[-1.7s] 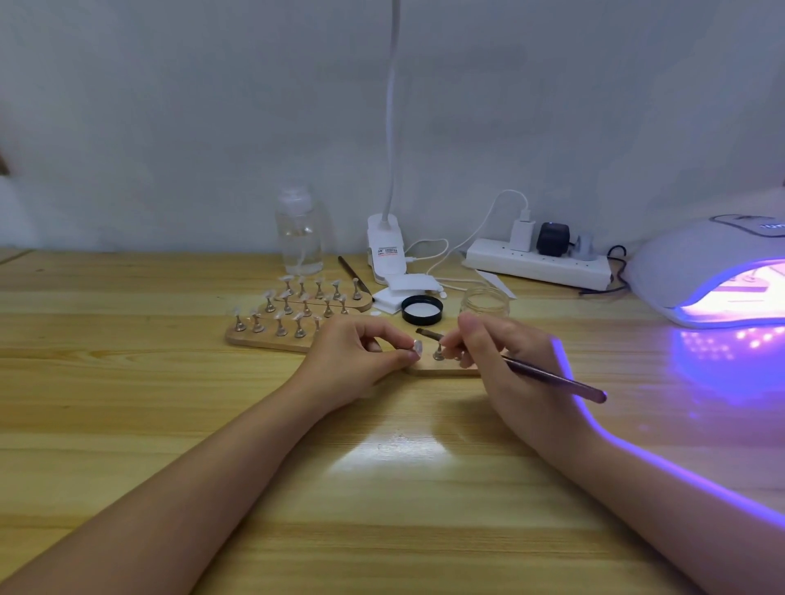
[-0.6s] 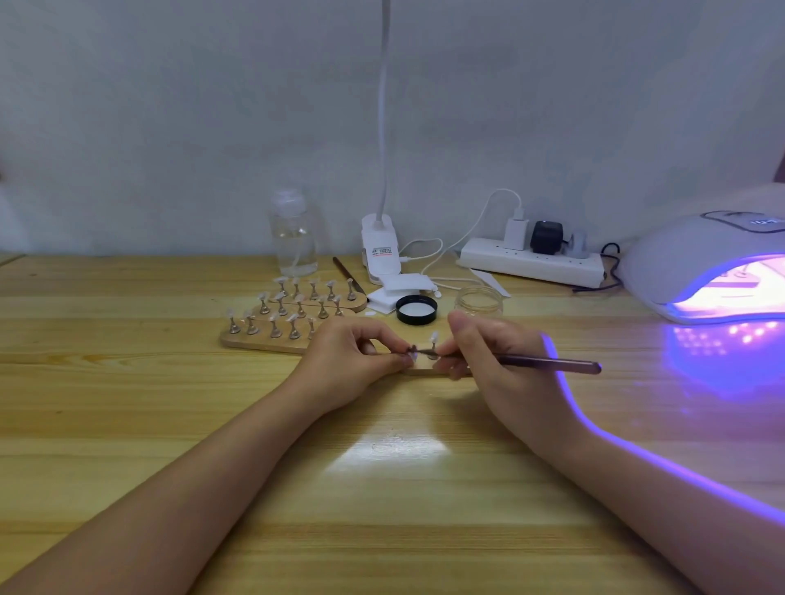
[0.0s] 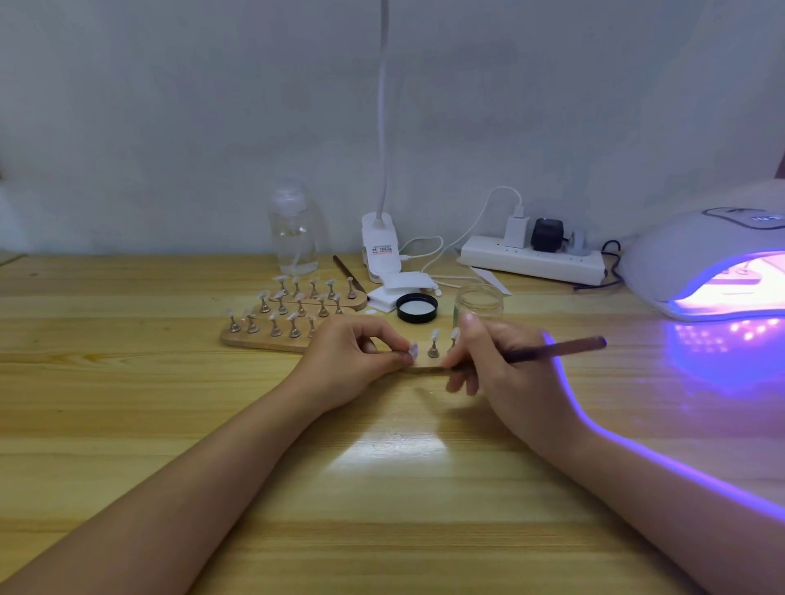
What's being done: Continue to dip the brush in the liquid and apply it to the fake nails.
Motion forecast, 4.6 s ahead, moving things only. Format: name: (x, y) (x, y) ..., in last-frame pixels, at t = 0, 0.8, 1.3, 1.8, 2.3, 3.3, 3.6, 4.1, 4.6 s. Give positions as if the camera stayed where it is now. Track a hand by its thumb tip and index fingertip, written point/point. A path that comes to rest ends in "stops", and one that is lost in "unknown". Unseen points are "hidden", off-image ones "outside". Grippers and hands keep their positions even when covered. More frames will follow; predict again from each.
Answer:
fake nail on metal stand: (412, 352) (413, 351) (413, 350) (411, 347) (412, 335) (410, 339) (410, 339) (411, 339) (416, 342)
left hand: (418, 355)/(414, 351) (417, 355)/(413, 351) (416, 355)/(413, 351) (416, 353)/(412, 352) (414, 344)/(423, 326) (415, 343)/(422, 325) (414, 344)/(422, 326) (416, 342)/(423, 327) (416, 352)/(426, 333)
right hand: (457, 306)/(438, 358) (461, 304)/(439, 357) (459, 307)/(438, 356) (465, 306)/(440, 345) (466, 301)/(441, 333) (469, 297)/(448, 339) (471, 300)/(445, 338) (468, 302)/(445, 340) (467, 304)/(443, 350)

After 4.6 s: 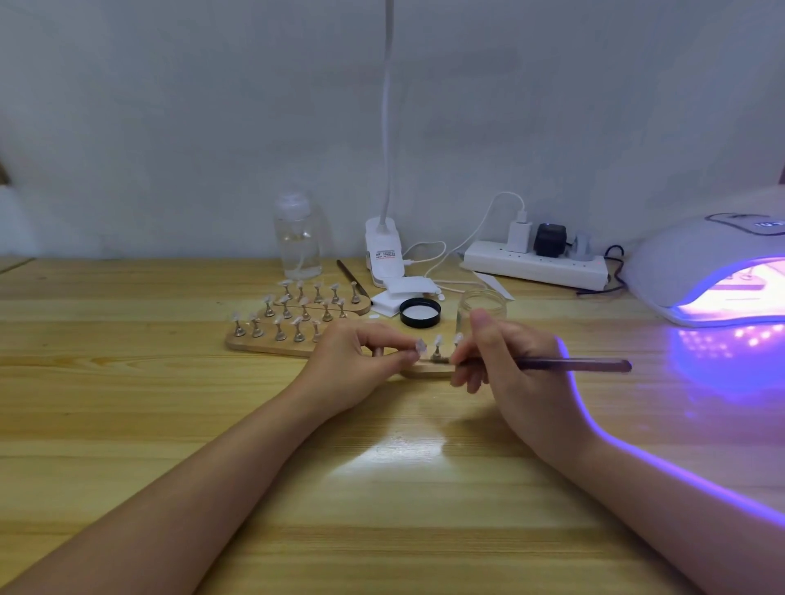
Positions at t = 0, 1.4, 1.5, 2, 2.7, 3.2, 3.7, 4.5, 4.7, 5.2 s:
brown-handled nail brush: (527, 363) (540, 351) (544, 348) (556, 248) (541, 243) (590, 240) (563, 333) (546, 345) stops
fake nail on metal stand: (437, 350) (437, 350) (437, 350) (437, 350) (438, 345) (432, 322) stops
left hand: (419, 357)/(429, 338) (436, 355)/(425, 346) (435, 354)/(424, 341) (454, 348)/(448, 336) (451, 348)/(447, 342) (440, 323)/(442, 322) (438, 327)/(444, 318) (431, 324)/(442, 316) (433, 325)/(443, 312) (431, 324)/(436, 306)
right hand: (470, 310)/(446, 355) (500, 293)/(468, 332) (493, 282)/(472, 327) (498, 229)/(524, 260) (499, 225)/(522, 263) (554, 214)/(567, 259) (507, 273)/(482, 315) (499, 291)/(464, 333) (489, 290)/(459, 326) (486, 288)/(460, 324)

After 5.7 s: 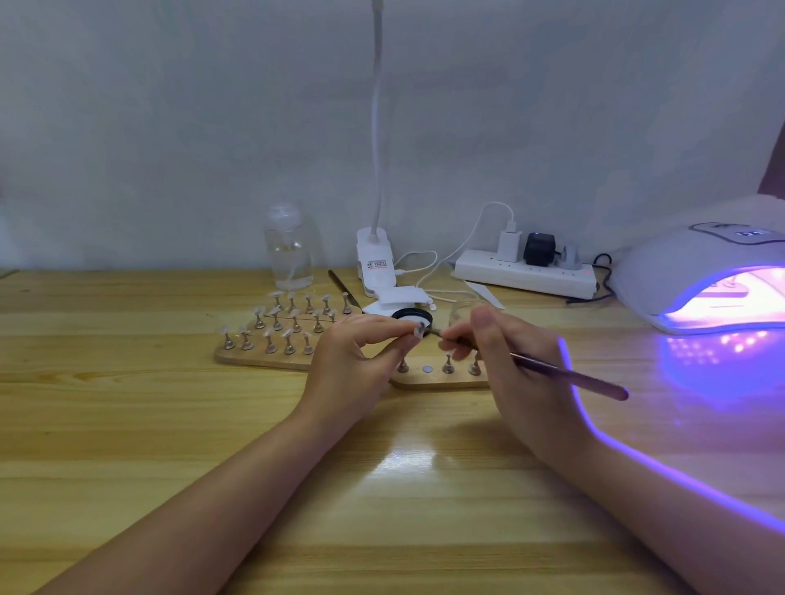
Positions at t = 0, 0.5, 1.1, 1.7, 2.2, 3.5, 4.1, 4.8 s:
brown-handled nail brush: (527, 363) (523, 366) (526, 369) (523, 377) (526, 375) (524, 380) (520, 379) (529, 378)
right hand: (472, 303)/(442, 334) (467, 307)/(438, 334) (466, 314)/(440, 357) (473, 320)/(434, 350) (479, 314)/(437, 341) (473, 316)/(436, 344) (475, 316)/(438, 344) (481, 317)/(441, 352)

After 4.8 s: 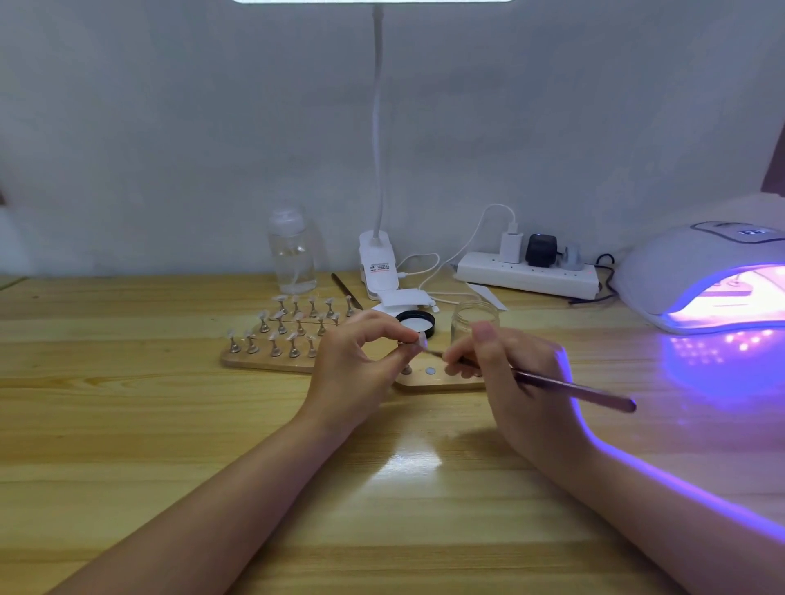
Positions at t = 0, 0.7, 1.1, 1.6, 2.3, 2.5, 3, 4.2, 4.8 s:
brown-handled nail brush: (530, 379) (522, 379) (529, 377) (532, 373) (525, 369) (538, 371) (485, 366) (468, 371) (484, 377)
fake nail on metal stand: (422, 341) (417, 339) (414, 342) (414, 344) (413, 342) (414, 338) (431, 342) (433, 357) (430, 363)
left hand: (423, 346)/(429, 333) (420, 344)/(425, 334) (418, 344)/(424, 335) (418, 348)/(422, 341) (420, 349)/(421, 341) (423, 345)/(424, 339) (442, 350)/(443, 337) (440, 373)/(430, 325) (445, 374)/(428, 317)
right hand: (482, 319)/(444, 353) (468, 321)/(434, 344) (479, 321)/(443, 354) (474, 318)/(442, 362) (485, 313)/(440, 346) (491, 308)/(449, 341) (423, 349)/(435, 327) (422, 358)/(435, 344) (438, 363)/(451, 349)

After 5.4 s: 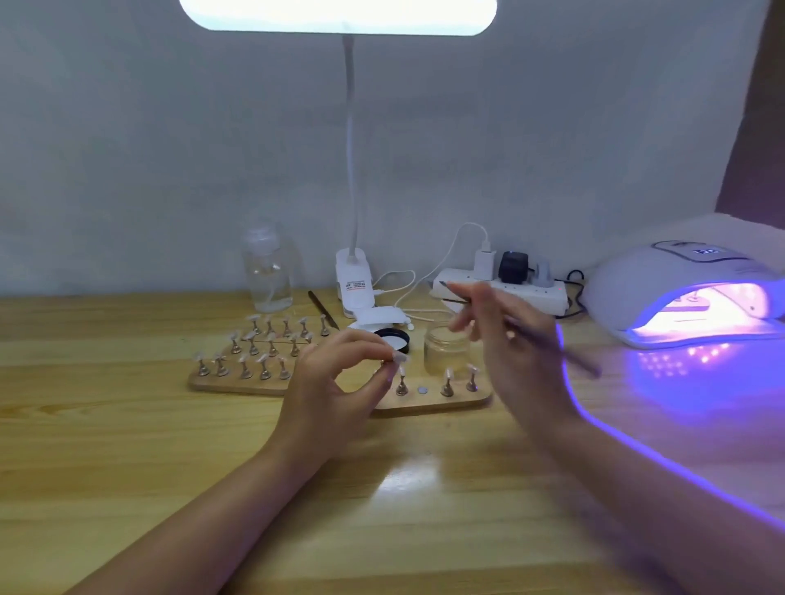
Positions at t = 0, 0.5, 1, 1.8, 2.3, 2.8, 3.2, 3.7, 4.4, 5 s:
brown-handled nail brush: (520, 328) (472, 295) (519, 277) (502, 374) (501, 381) (498, 381) (492, 377) (492, 381) (500, 390) (498, 385)
fake nail on metal stand: (399, 358) (393, 349) (392, 349) (392, 358) (386, 357) (386, 358) (385, 358) (385, 359) stops
left hand: (402, 364)/(402, 359) (387, 359)/(403, 352) (387, 361)/(398, 349) (389, 364)/(400, 350) (387, 361)/(396, 344) (389, 362)/(398, 345) (386, 362)/(397, 345) (388, 363)/(396, 341) (393, 365)/(390, 360) (393, 364)/(394, 356)
right hand: (472, 283)/(441, 288) (424, 299)/(458, 317) (477, 266)/(500, 295) (466, 316)/(419, 352) (463, 326)/(422, 373) (457, 327)/(415, 374) (454, 321)/(413, 358) (448, 326)/(408, 358) (459, 332)/(416, 376) (452, 326)/(416, 367)

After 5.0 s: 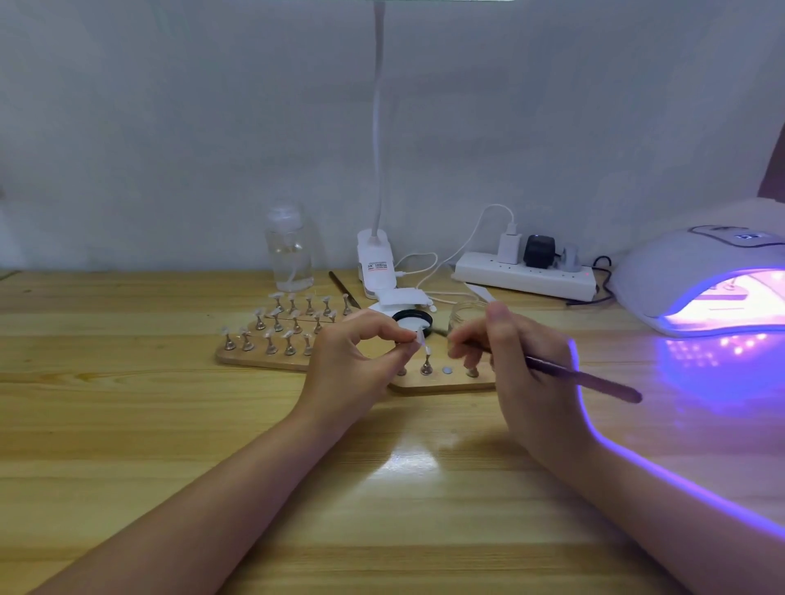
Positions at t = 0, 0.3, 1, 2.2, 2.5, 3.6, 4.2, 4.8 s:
brown-handled nail brush: (535, 363) (525, 361) (526, 361) (526, 376) (533, 375) (529, 373) stops
left hand: (421, 342)/(423, 333) (419, 344)/(419, 334) (419, 343)/(420, 335) (419, 339)/(418, 333) (418, 340)/(420, 333) (417, 343)/(416, 336) (415, 340)/(418, 318) (415, 342)/(420, 322)
right hand: (488, 302)/(448, 343) (477, 301)/(444, 346) (475, 299)/(443, 336) (464, 309)/(443, 343) (477, 311)/(442, 351) (470, 311)/(445, 357) (479, 308)/(448, 327) (471, 319)/(439, 360)

